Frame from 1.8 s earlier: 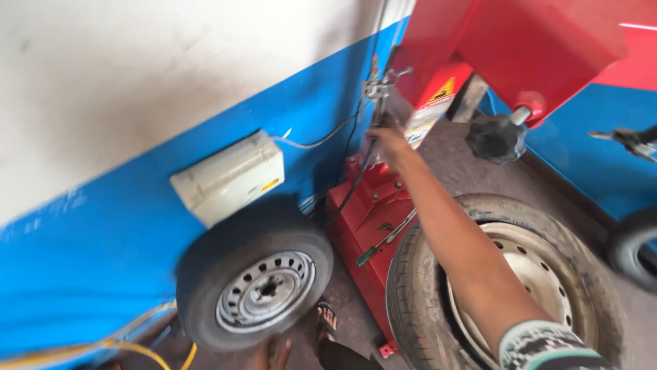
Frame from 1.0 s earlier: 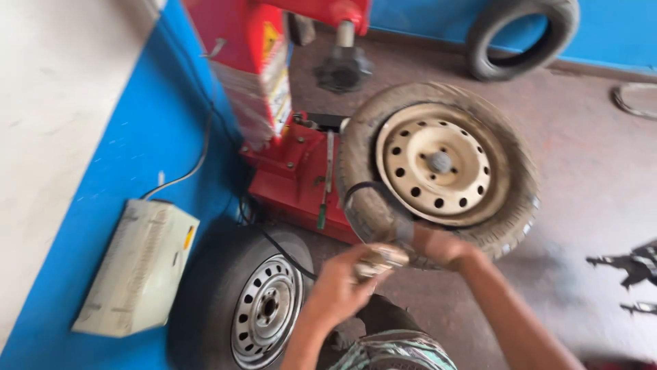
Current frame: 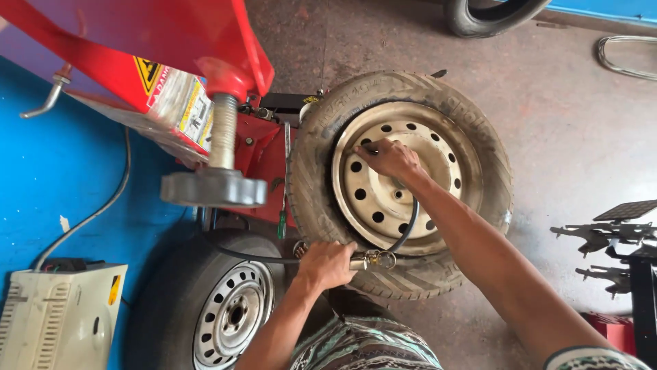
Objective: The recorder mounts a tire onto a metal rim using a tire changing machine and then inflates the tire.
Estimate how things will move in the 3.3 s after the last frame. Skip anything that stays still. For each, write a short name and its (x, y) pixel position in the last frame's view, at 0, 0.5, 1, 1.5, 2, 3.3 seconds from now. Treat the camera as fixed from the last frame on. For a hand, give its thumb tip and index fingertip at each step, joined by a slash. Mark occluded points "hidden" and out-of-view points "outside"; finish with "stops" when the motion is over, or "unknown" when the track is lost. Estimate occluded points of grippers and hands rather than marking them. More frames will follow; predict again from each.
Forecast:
metal tire inflator gauge with black hose: (365, 261) (366, 258) (369, 253) (372, 250) (373, 247) (373, 240)
left hand: (354, 271)/(353, 248) (358, 266)/(355, 248) (359, 259)/(356, 246) (364, 253)/(354, 245) (363, 253)/(355, 243) (366, 248)/(359, 234)

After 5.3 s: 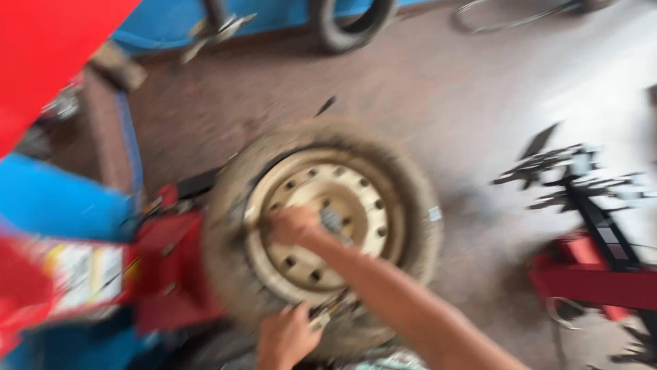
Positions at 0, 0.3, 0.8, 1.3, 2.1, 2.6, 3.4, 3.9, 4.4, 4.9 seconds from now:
metal tire inflator gauge with black hose: (322, 317) (314, 319) (301, 322) (289, 326) (323, 332) (328, 333) (328, 332) (330, 329) (318, 328) (317, 328)
right hand: (265, 232)/(267, 222) (248, 226)/(247, 219) unknown

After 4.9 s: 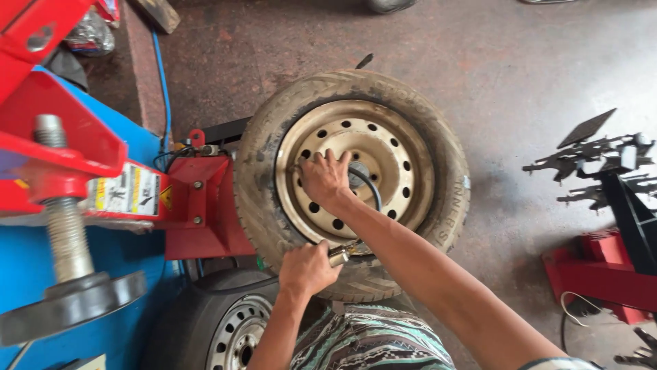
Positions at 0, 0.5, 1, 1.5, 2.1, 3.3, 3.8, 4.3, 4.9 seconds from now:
metal tire inflator gauge with black hose: (343, 254) (349, 254) (345, 253) (348, 255) (353, 260) stops
left hand: (338, 266)/(324, 256) (345, 268)/(331, 257) (334, 262)/(325, 249) (339, 266)/(331, 252) (348, 273)/(336, 255) (348, 278)/(337, 257) stops
right hand: (299, 170)/(302, 165) (301, 168)/(308, 169) (303, 174)/(308, 172) (304, 173)/(310, 171) (305, 174)/(312, 173) stops

